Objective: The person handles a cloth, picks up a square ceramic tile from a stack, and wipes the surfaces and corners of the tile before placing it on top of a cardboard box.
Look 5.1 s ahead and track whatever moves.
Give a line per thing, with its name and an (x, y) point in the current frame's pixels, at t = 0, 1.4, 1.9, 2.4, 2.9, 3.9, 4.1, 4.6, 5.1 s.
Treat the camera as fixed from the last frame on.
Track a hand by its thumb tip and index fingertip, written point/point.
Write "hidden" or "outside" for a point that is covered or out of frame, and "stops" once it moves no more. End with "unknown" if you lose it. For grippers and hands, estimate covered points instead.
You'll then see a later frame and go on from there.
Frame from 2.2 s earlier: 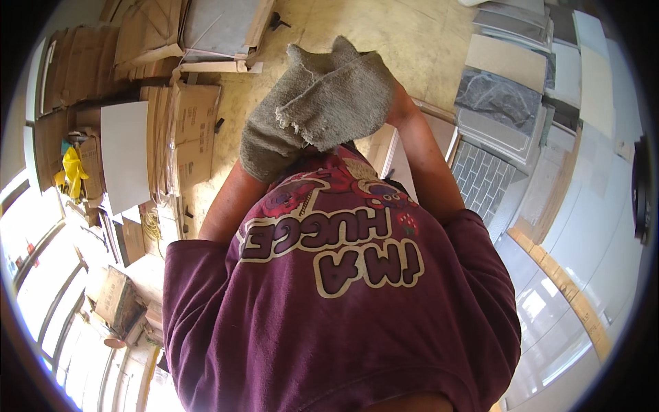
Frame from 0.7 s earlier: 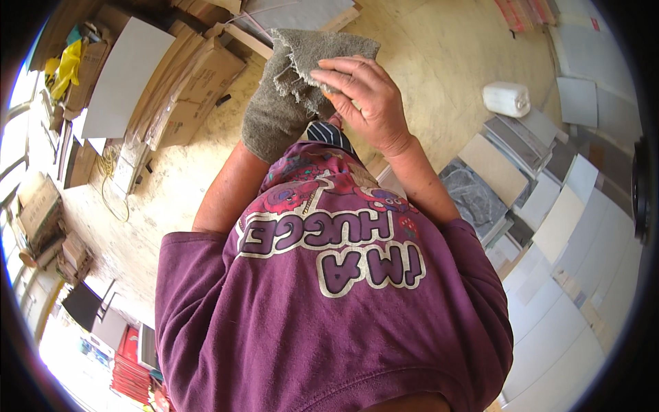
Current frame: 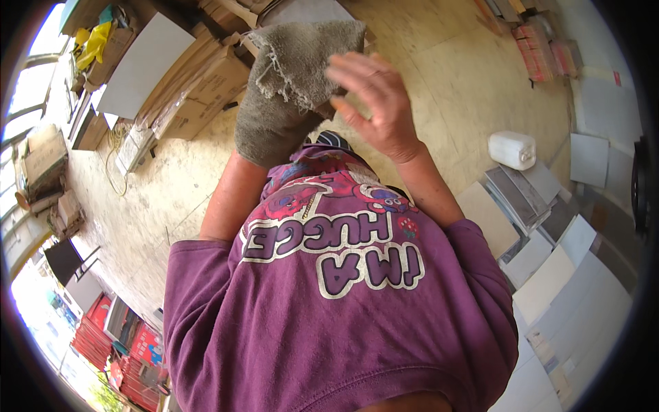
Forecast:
gray-brown frayed cloth: (288, 82) (225, 128) (190, 153) (183, 168) (178, 180) (145, 184) (141, 186) (150, 199) (165, 176)
right hand: (338, 98)/(332, 71) (286, 158)/(284, 157) (225, 130)/(214, 133) (197, 151)/(187, 136) (190, 150)/(192, 138) (143, 169)/(135, 164) (175, 181)/(168, 180) (153, 169)/(139, 180) (95, 150)/(97, 149)

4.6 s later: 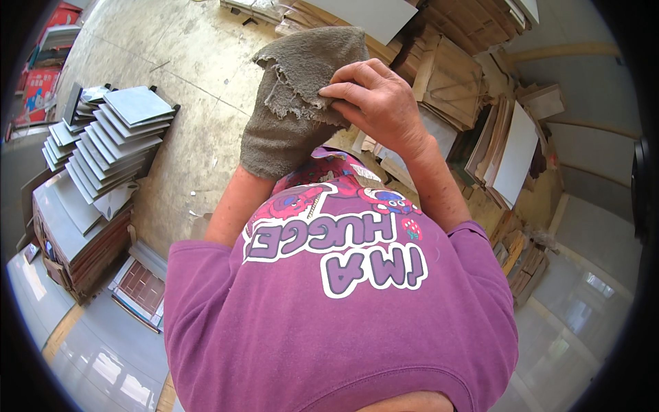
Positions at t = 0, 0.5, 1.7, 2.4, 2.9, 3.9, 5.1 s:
gray-brown frayed cloth: (297, 98) (327, 112) (300, 128) (284, 113) (288, 113) (290, 119) (290, 122)
left hand: (341, 117)/(341, 75) (332, 135)/(327, 102) (337, 124)/(341, 103) (320, 108)/(325, 80) (332, 97)/(333, 76) (332, 115)/(332, 88) (314, 129)/(309, 94)
right hand: (341, 102)/(333, 91) (363, 20)/(355, 16) (317, 88)/(321, 79) (324, 114)/(323, 110) (343, 95)/(352, 91) (355, 96)/(351, 95) (346, 120)/(344, 98)

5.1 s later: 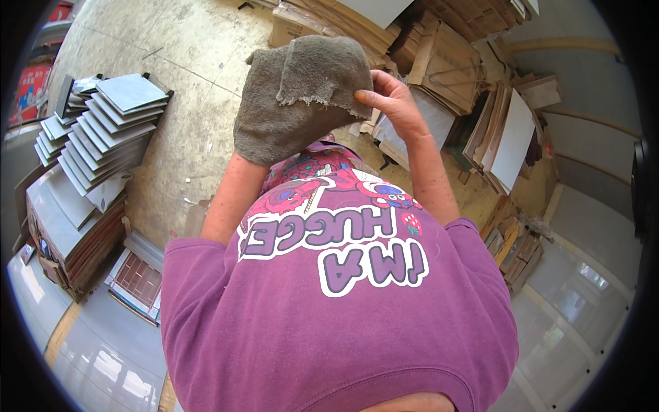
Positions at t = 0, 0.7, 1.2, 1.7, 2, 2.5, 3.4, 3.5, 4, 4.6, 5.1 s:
gray-brown frayed cloth: (299, 96) (288, 80) (279, 80) (279, 75) (289, 91) (284, 82) (282, 85) (282, 85) (285, 86) (290, 90) (322, 113)
left hand: (325, 103)/(321, 66) (303, 93)/(300, 56) (289, 64)/(277, 38) (303, 78)/(301, 47) (316, 89)/(310, 64) (313, 76)/(302, 48) (288, 80)/(282, 56) (269, 77)/(277, 55) (279, 76)/(282, 57) (297, 84)/(291, 59) (333, 113)/(331, 87)
right hand: (357, 95)/(353, 74) (320, 132)/(312, 119) (321, 138)/(319, 141) (337, 78)/(309, 85) (355, 78)/(336, 71) (339, 105)/(348, 90) (358, 94)/(361, 87) (365, 90)/(364, 84) (368, 82)/(365, 81) (363, 86)/(355, 74) (361, 55)/(338, 59)

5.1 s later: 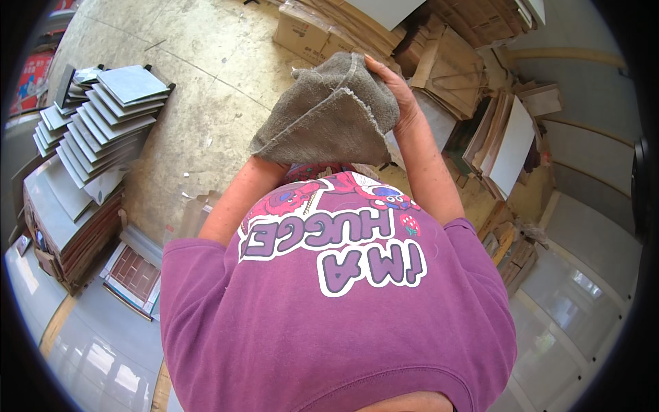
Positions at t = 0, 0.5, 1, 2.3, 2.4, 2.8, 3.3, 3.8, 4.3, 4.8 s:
gray-brown frayed cloth: (329, 113) (339, 107) (325, 112) (321, 102) (321, 102) (323, 102) (351, 121) (348, 130) (338, 123) (338, 118)
right hand: (371, 57)/(348, 61) (377, 39)/(365, 35) (356, 80)/(345, 68) (389, 65)/(385, 48) (391, 65)/(384, 48) (378, 75)/(378, 53) (335, 54)/(344, 77) (300, 107)/(287, 103) (279, 85)/(248, 74) (305, 71)/(267, 65)

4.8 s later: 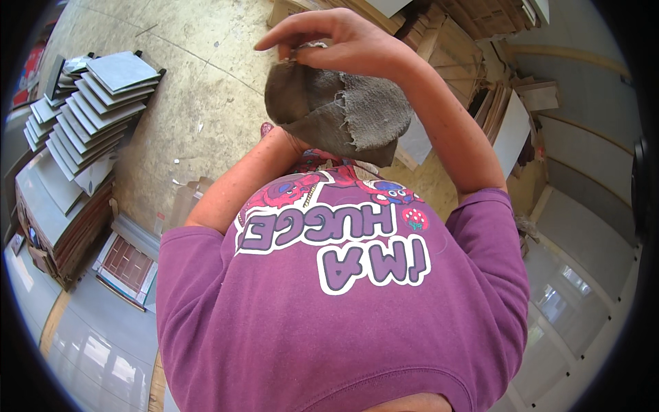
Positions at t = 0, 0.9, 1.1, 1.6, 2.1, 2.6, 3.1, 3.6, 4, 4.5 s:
gray-brown frayed cloth: (338, 108) (335, 82) (328, 74) (312, 61) (312, 57) (303, 47) (294, 64) (297, 72) (294, 68) (284, 64)
left hand: (332, 72)/(350, 63) (301, 51)/(342, 53) (287, 49)/(329, 45) (267, 44)/(307, 35) (252, 43)/(294, 29) (198, 33)/(278, 10) (244, 52)/(282, 32) (318, 92)/(312, 55) (259, 59)/(292, 44) (249, 63)/(283, 45)
right hand: (305, 57)/(263, 50) (373, 96)/(368, 90) (373, 96)/(369, 89) (333, 106)/(331, 107) (347, 98)/(328, 89) (375, 75)/(367, 58) (356, 86)/(351, 73) (364, 81)/(374, 67) (315, 112)/(322, 107) (324, 97)/(325, 90)

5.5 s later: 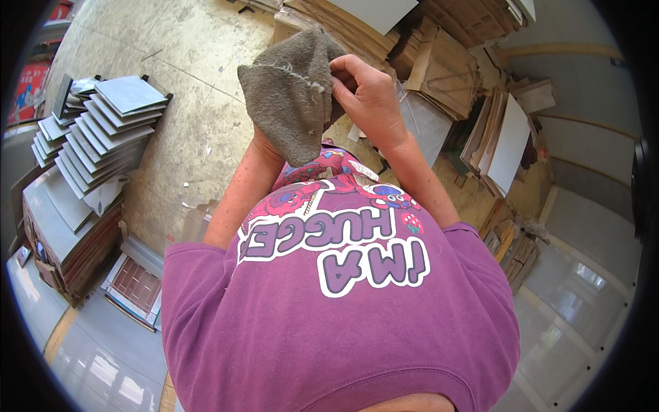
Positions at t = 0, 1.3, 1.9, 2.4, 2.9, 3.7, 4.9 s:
gray-brown frayed cloth: (291, 91) (297, 81) (284, 100) (295, 101) (292, 119) (279, 91) (280, 84)
left hand: (279, 74)/(308, 62) (327, 90)/(320, 60) (340, 95)/(332, 75) (341, 100)/(331, 83) (356, 101)/(347, 76) (290, 84)/(293, 76) (265, 87)/(276, 69)
right hand: (331, 80)/(333, 70) (273, 158)/(266, 150) (332, 90)/(324, 82) (347, 2)/outside (313, 81)/(315, 74) (284, 117)/(298, 105) (272, 123)/(276, 112)

